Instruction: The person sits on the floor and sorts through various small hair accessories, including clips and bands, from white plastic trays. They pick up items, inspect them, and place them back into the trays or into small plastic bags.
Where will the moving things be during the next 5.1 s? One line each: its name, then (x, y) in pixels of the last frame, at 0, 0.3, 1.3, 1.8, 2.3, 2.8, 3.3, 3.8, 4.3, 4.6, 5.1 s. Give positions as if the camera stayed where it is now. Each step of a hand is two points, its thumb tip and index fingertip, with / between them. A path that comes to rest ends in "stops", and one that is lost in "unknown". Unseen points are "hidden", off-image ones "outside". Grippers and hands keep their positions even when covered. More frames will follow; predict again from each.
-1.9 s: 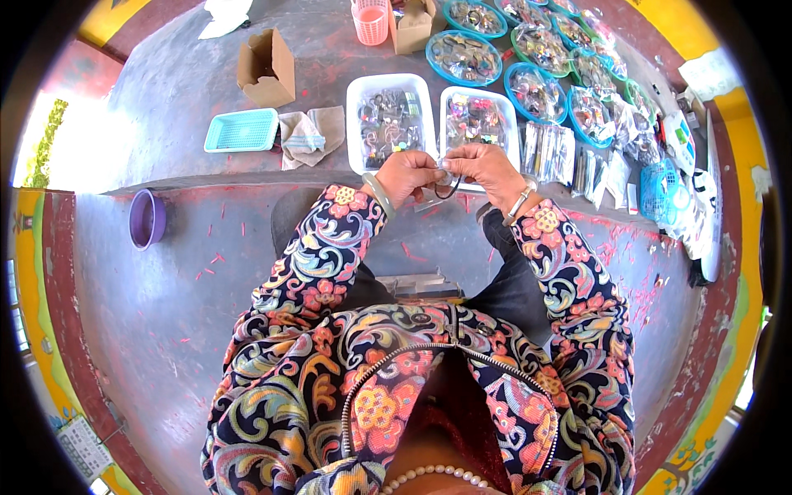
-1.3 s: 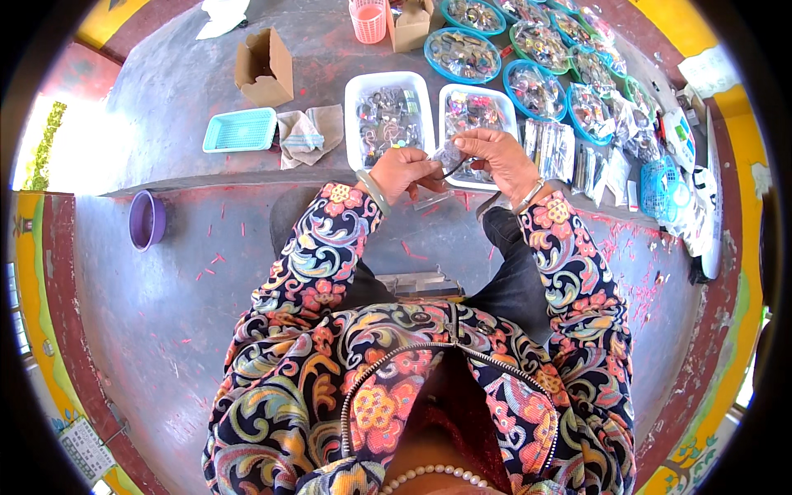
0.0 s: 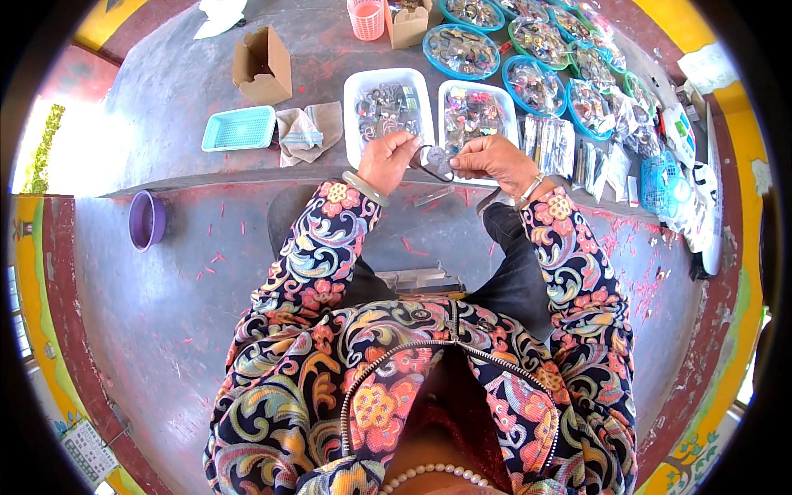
black hair tie with grey ornament: (434, 162) (432, 163) (434, 185) (438, 182) (445, 159) (452, 160) (451, 165) (448, 165) (451, 163) (449, 162) (444, 150)
left hand: (418, 143)/(419, 154) (418, 144)/(416, 155) (431, 160)/(425, 163) (431, 157)/(427, 161) (440, 172)/(439, 176) (443, 176)/(442, 181) (447, 172)/(447, 169) (443, 177)/(437, 173) (445, 182)/(441, 182) (446, 176)/(448, 178) (441, 167)/(445, 169)
right hand: (454, 161)/(457, 165) (450, 168)/(453, 170) (445, 183)/(445, 181) (449, 182)/(444, 175) (454, 142)/(449, 141) (460, 136)/(454, 136) (450, 150)/(444, 146) (447, 148)/(445, 150) (453, 140)/(451, 147) (452, 138)/(450, 143) (458, 134)/(455, 145)

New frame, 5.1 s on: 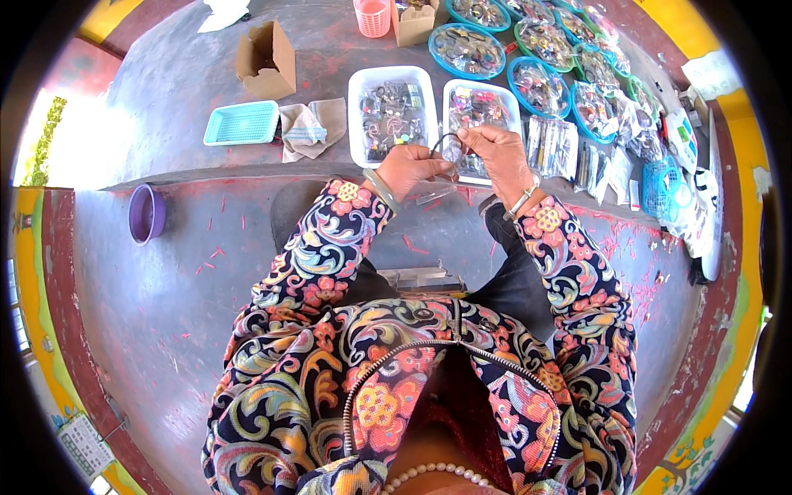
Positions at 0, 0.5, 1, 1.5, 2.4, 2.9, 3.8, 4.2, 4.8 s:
black hair tie with grey ornament: (448, 148) (422, 135) (387, 147) hidden hidden hidden hidden hidden hidden
black hair tie with colorful charms: hidden hidden hidden hidden hidden hidden (439, 147) (457, 171) (455, 164)
left hand: (445, 165)/(448, 167) (417, 151)/(418, 149) (391, 154)/(391, 159) (375, 127)/(375, 131) (399, 143)/(402, 163) (412, 152)/(415, 171) (430, 149)/(434, 146) (449, 170)/(452, 170) (443, 165)/(447, 164)
right hand: (462, 133)/(459, 143) (478, 122)/(468, 127) (489, 127)/(476, 130) (499, 122)/(487, 125) (487, 146)/(489, 152) (479, 152)/(487, 153) (452, 160)/(454, 153) (458, 146)/(453, 146) (460, 138)/(453, 140)

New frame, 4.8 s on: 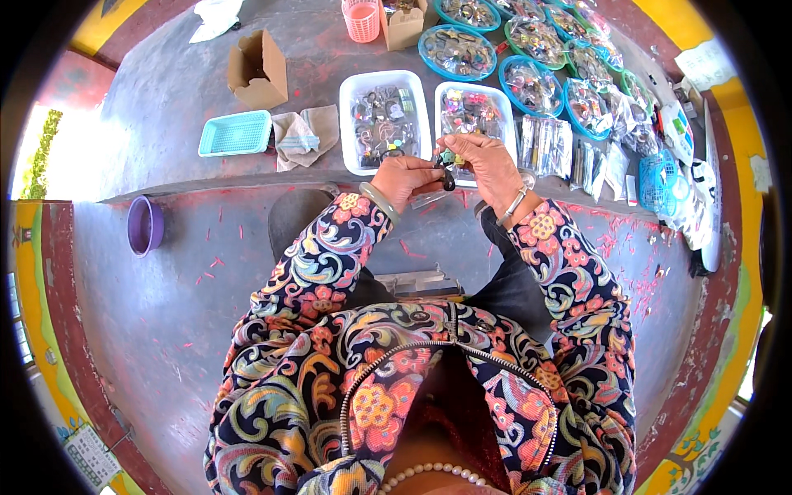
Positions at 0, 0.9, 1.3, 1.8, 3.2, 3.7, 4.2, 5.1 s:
black hair tie with colorful charms: (447, 168) (440, 169) (442, 174) (424, 166) (440, 169) (439, 173) (440, 169) (443, 175)
left hand: (435, 170)/(439, 168) (430, 163)/(433, 164) (430, 164)/(434, 167) (413, 152)/(422, 154) (434, 164)/(438, 160) (433, 164)/(440, 163) (432, 165)/(438, 164) (437, 173)/(439, 171)
right hand: (450, 142)/(443, 144) (447, 152)/(445, 155) (450, 154)/(447, 154) (452, 168)/(438, 143) (447, 156)/(444, 150) stops

